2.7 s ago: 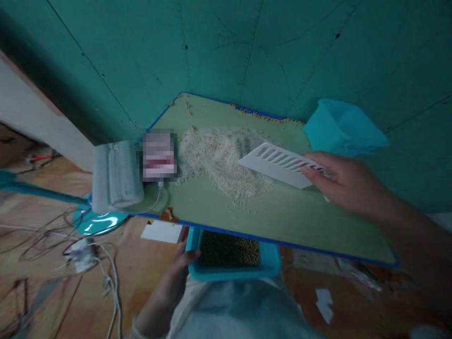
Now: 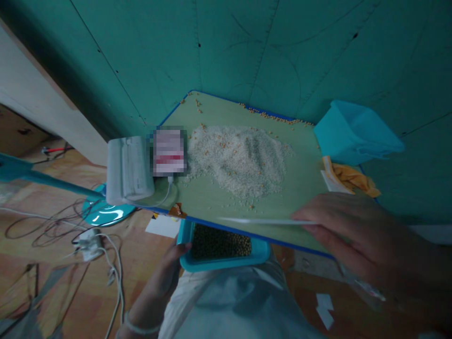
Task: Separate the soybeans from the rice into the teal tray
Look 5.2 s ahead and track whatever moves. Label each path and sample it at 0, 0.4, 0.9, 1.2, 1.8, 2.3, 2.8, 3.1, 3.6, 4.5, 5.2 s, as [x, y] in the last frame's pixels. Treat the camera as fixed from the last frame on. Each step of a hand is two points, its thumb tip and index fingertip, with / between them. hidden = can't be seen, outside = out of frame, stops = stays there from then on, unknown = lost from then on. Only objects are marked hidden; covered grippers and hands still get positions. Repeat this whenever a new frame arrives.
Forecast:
white slotted plastic scraper: [265, 221] [299, 208] [294, 223] [294, 234] [269, 213] [243, 186] [248, 176] [242, 182] [238, 207] [268, 171] [254, 179]
teal tray of beans: [223, 244] [230, 246] [232, 246] [233, 246] [232, 245] [221, 243] [212, 245] [215, 251] [212, 249] stops
pile of rice mixed with soybeans: [240, 161] [240, 161] [240, 161] [240, 161] [240, 161] [240, 161] [240, 161] [240, 161] [240, 161] [229, 158] [229, 152]
left hand: [191, 241]/[198, 224] [196, 242]/[205, 232] [197, 242]/[207, 237] [198, 242]/[206, 236] [198, 243]/[202, 222] [188, 242]/[195, 225] [177, 246]/[187, 233] [177, 252]/[189, 237] stops
right hand: [314, 226]/[294, 226] [335, 218]/[318, 212] [354, 239]/[330, 238] [344, 242]/[325, 237] [308, 227]/[292, 223] [269, 191]/[256, 189] [269, 178]/[258, 174] [265, 186]/[254, 182] [267, 212]/[252, 211] [282, 168]/[272, 165] [270, 182]/[260, 179]

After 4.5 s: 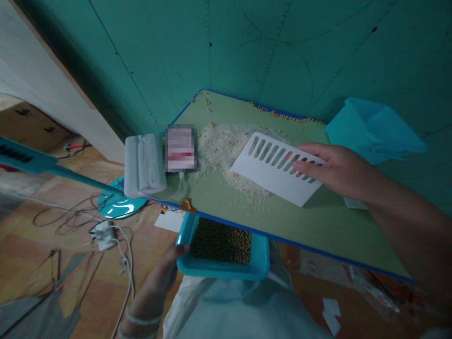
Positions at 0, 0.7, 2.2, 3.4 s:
white slotted plastic scraper: [278, 169] [264, 176] [239, 195] hidden
pile of rice mixed with soybeans: [239, 154] [249, 157] stops
left hand: [190, 243]/[199, 230] [187, 241]/[197, 230] [185, 242]/[195, 230] [198, 241]/[207, 235]
right hand: [293, 165]/[282, 162] [280, 179]/[270, 176] [256, 195]/[247, 197] unknown

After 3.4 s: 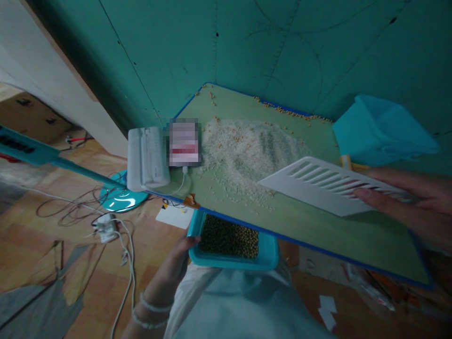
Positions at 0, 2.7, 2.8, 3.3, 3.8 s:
white slotted plastic scraper: hidden [260, 217] [241, 202] [253, 169] [259, 149]
teal tray of beans: [232, 239] [243, 249] [238, 244] [235, 239] [235, 239]
pile of rice mixed with soybeans: [251, 155] [251, 155] [251, 155] [242, 135] [239, 140]
left hand: [200, 236]/[209, 231] [211, 235]/[217, 226] [204, 236]/[212, 229] stops

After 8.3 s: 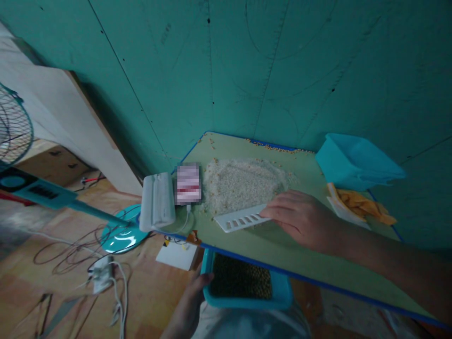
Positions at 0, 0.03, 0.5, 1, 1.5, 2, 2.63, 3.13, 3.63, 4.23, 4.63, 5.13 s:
white slotted plastic scraper: [246, 218] [247, 218] [260, 218] [262, 208] [259, 206] [252, 207] [253, 219] [254, 229] [257, 229] [252, 240] [252, 247] [252, 268]
right hand: [273, 216]/[262, 219] [275, 217]/[263, 220] [294, 222]/[279, 224] [288, 208]/[281, 206] [283, 208]/[275, 206] [276, 208]/[268, 206] [280, 218]/[271, 219] [285, 228]/[275, 231] [288, 230]/[278, 233] [281, 239]/[271, 243] [282, 247]/[272, 252] [290, 264]/[278, 273]

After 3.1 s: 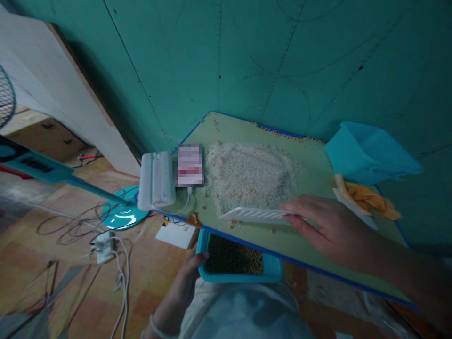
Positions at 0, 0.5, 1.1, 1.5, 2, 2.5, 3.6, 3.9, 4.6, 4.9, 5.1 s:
white slotted plastic scraper: [258, 215] [262, 215] [256, 225] [256, 232] [255, 252] [291, 239] [262, 206] [245, 205] [273, 206] [268, 215] [264, 218]
teal tray of beans: [238, 256] [240, 258] [240, 257] [240, 257] [240, 259] [249, 264] [237, 263] [208, 252] [217, 254] [222, 257] [221, 256]
pile of rice mixed with soybeans: [251, 175] [252, 176] [242, 180] stops
left hand: [208, 250]/[215, 236] [210, 251]/[215, 237] [208, 253]/[216, 240] [207, 253]/[215, 239] [208, 254]/[216, 240] [214, 256]/[223, 245] [202, 261]/[212, 254] [175, 258]/[182, 255] [184, 256]/[194, 237] [189, 256]/[199, 239] [189, 256]/[198, 234]
right hand: [292, 215]/[281, 217] [296, 217]/[284, 220] [288, 226]/[276, 230] [289, 234]/[277, 239] [296, 251]/[282, 259] [322, 241]/[308, 240] [279, 203]/[273, 206] [256, 196]/[252, 200] [286, 199]/[280, 199] [282, 210]/[275, 212] [279, 213]/[272, 213]

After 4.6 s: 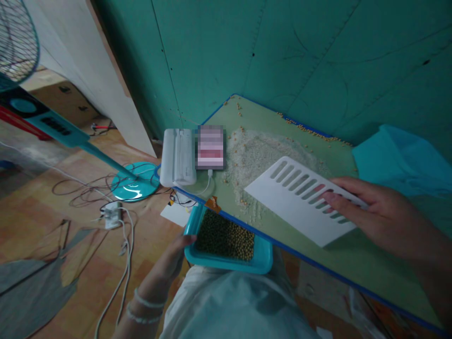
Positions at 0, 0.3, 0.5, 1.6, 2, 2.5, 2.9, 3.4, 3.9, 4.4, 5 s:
white slotted plastic scraper: [302, 200] [295, 208] [290, 210] [284, 220] [284, 174] [250, 163] [254, 173] [279, 153] [281, 175] [277, 178] [274, 184]
left hand: [197, 235]/[206, 218] [201, 236]/[211, 221] [202, 236]/[210, 216] [202, 234]/[210, 231] [200, 233]/[210, 226] [198, 235]/[207, 233] [198, 235]/[206, 220] [201, 234]/[208, 214] [201, 234]/[208, 215] [201, 234]/[204, 210] [201, 234]/[202, 211]
right hand: [322, 195]/[309, 194] [313, 205]/[302, 206] [310, 208]/[298, 207] [305, 216]/[294, 219] [300, 171]/[288, 169] [275, 154]/[262, 158] [283, 158]/[270, 167] [309, 145]/[297, 142] [299, 158]/[288, 156] [293, 157]/[284, 157] [289, 162]/[278, 162]

